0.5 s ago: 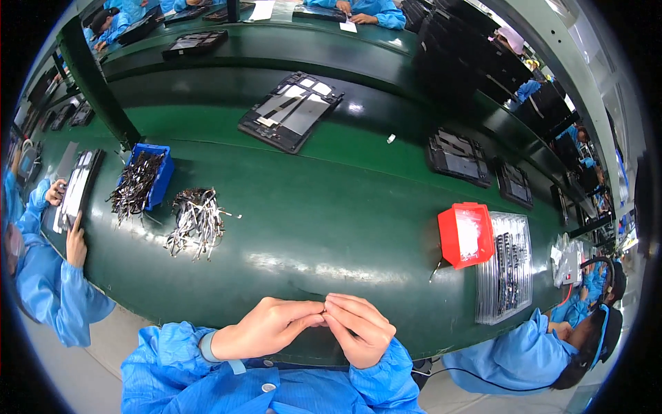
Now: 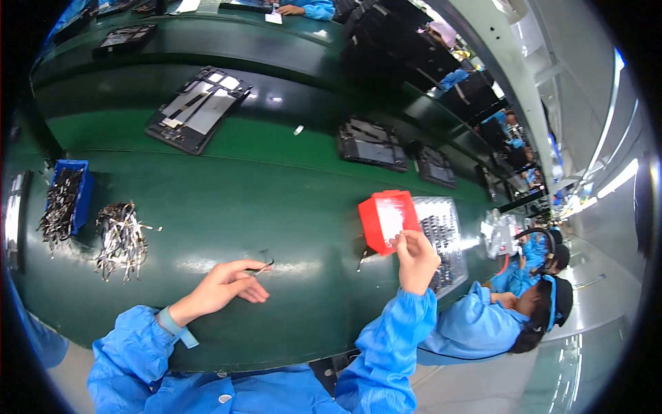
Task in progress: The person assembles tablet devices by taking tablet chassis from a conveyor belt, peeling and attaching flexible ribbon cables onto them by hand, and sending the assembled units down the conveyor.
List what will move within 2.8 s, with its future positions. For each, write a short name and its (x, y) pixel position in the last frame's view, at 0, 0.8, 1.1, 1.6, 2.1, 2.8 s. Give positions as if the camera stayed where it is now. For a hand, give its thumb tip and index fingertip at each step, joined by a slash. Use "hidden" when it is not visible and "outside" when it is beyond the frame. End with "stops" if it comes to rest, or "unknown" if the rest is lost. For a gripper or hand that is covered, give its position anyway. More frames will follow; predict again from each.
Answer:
black tablet chassis: (372, 144) (380, 147) (365, 144) (314, 190) (258, 269) (257, 273)
thin black ribbon cable: (266, 265) (300, 274) (296, 275) (228, 229) (269, 314) (254, 335)
left hand: (251, 281)/(267, 270) (267, 295)/(289, 287) (267, 296)/(287, 290) (209, 272)/(223, 261) (244, 342)/(257, 332) (237, 359)/(241, 344)
right hand: (395, 240)/(395, 236) (399, 156)/(416, 153) (386, 151)/(404, 158) (361, 147)/(353, 143) (314, 223)/(327, 196) (262, 323)/(242, 309)

